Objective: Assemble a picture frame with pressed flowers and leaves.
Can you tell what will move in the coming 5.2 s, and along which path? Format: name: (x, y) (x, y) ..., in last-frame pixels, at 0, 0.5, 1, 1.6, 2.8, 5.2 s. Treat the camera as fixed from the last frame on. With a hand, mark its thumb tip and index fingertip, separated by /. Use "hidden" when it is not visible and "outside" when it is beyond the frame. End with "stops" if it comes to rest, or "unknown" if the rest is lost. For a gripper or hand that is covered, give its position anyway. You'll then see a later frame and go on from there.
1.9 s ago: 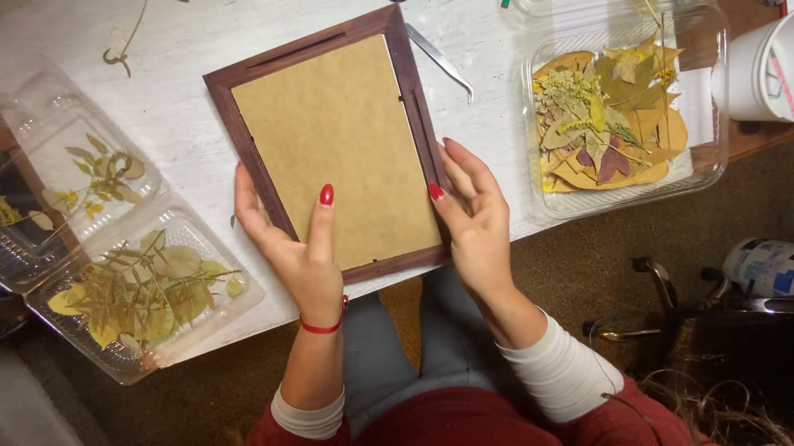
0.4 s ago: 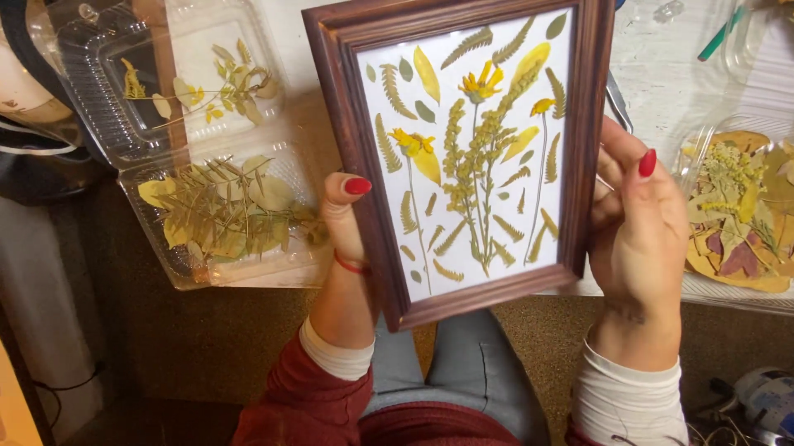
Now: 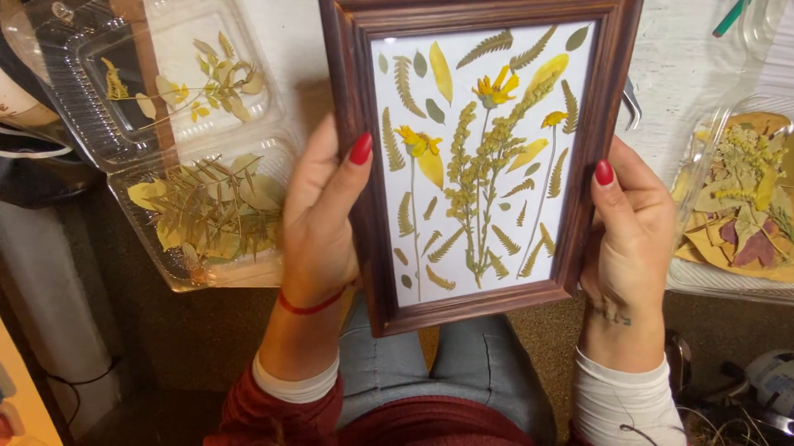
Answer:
wooden picture frame with pressed flowers: (478, 161) (486, 156) (490, 144) (494, 140) (491, 114) (488, 58)
left hand: (359, 148)/(382, 114) (364, 143)/(373, 103) (367, 136)/(373, 97) (363, 112)/(372, 81) outside outside
right hand: (598, 167)/(589, 127) (630, 157)/(590, 136) (638, 150)/(598, 132) (654, 136)/(605, 127) outside outside

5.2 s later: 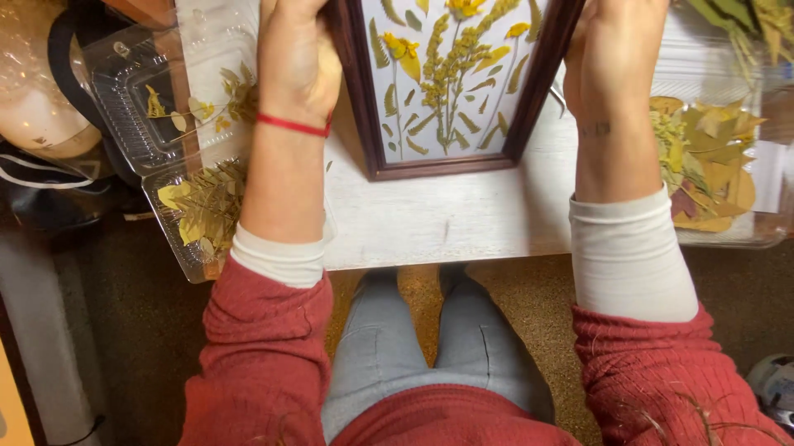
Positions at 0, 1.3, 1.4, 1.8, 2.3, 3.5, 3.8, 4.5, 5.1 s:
wooden picture frame with pressed flowers: (447, 64) (427, 189) (427, 187) (434, 173) (422, 172) (414, 168) stops
left hand: outside (388, 283)/(359, 243) (398, 285)/(358, 239) (387, 241)/(356, 216) (380, 235)/(349, 204) (398, 234)/(343, 196) (397, 237)/(339, 200) (388, 241)/(336, 204) (386, 237)/(341, 202)
right hand: outside (494, 252)/(499, 232) (495, 247)/(498, 228) (499, 253)/(502, 225) (425, 250)/(435, 174) (431, 245)/(434, 180) (425, 247)/(430, 184) (392, 254)/(382, 230) (387, 267)/(380, 229)

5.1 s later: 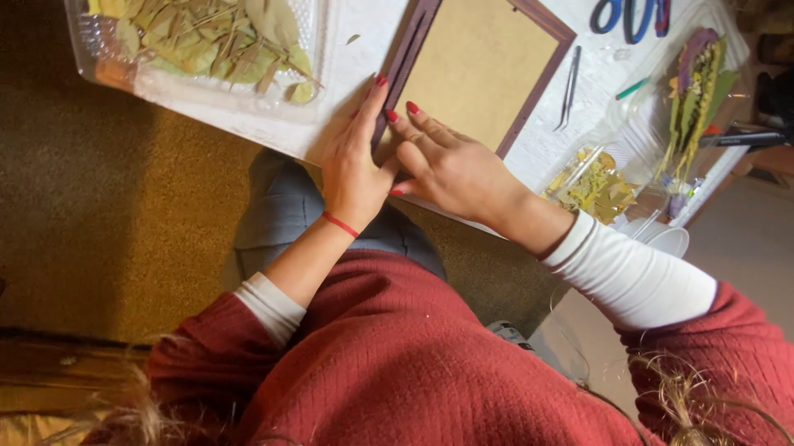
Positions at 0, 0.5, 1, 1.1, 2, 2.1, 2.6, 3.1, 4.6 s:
wooden picture frame with pressed flowers: (469, 81) (469, 81) (469, 81) (469, 81) (469, 81) (469, 81) (469, 81) (469, 81) (531, 125)
left hand: (399, 151)/(381, 83) (397, 146)/(383, 83) (463, 183)/(499, 106) (457, 193)/(509, 114) (450, 180)/(501, 123) (450, 180)/(500, 127) (452, 180)/(503, 134) (451, 177)/(502, 133) (447, 240)/(458, 174)
right hand: (397, 189)/(410, 143) (390, 211)/(404, 140) (475, 201)/(500, 186) (479, 189)/(500, 181) (480, 189)/(518, 162) (479, 189)/(517, 161) (501, 169)/(526, 166) (491, 162)/(527, 167) (508, 216)/(542, 209)

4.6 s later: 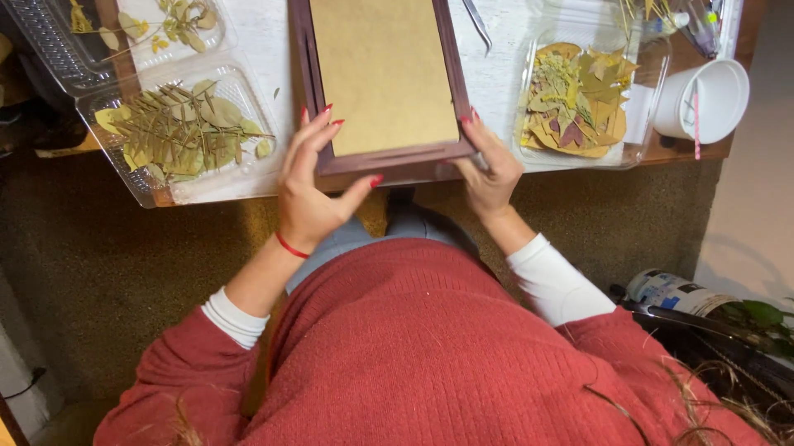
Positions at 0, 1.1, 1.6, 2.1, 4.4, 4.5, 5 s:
wooden picture frame with pressed flowers: (380, 62) (432, 88) (425, 74) (457, 49) (406, 114) (405, 111) (379, 105)
left hand: (372, 176)/(333, 122) (438, 215)/(451, 217) (447, 189)/(475, 167) outside (302, 46)/(331, 36) (297, 47)/(328, 42) (265, 38)/(300, 33)
right hand: (448, 142)/(463, 118) (594, 100)/(605, 86) (568, 90)/(575, 67) (628, 16)/(607, 5) unknown

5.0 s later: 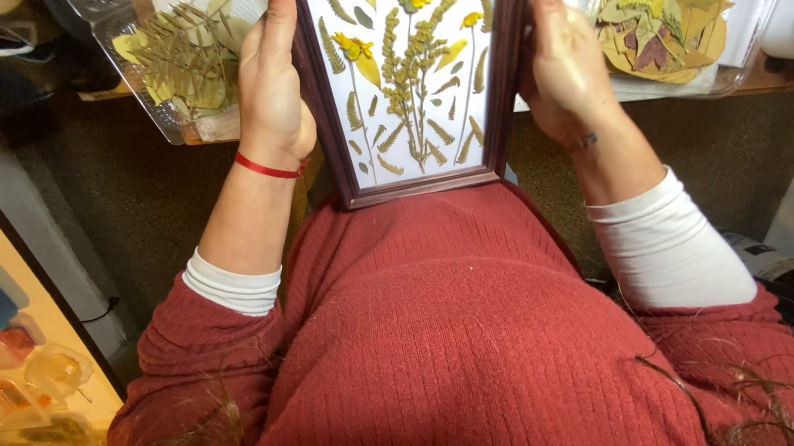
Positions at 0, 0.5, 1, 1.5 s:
wooden picture frame with pressed flowers: (409, 72) (405, 61) (421, 51) (428, 58)
left hand: (274, 2)/outside outside outside (317, 2)/outside
right hand: outside/(502, 3) (456, 51)/outside outside outside

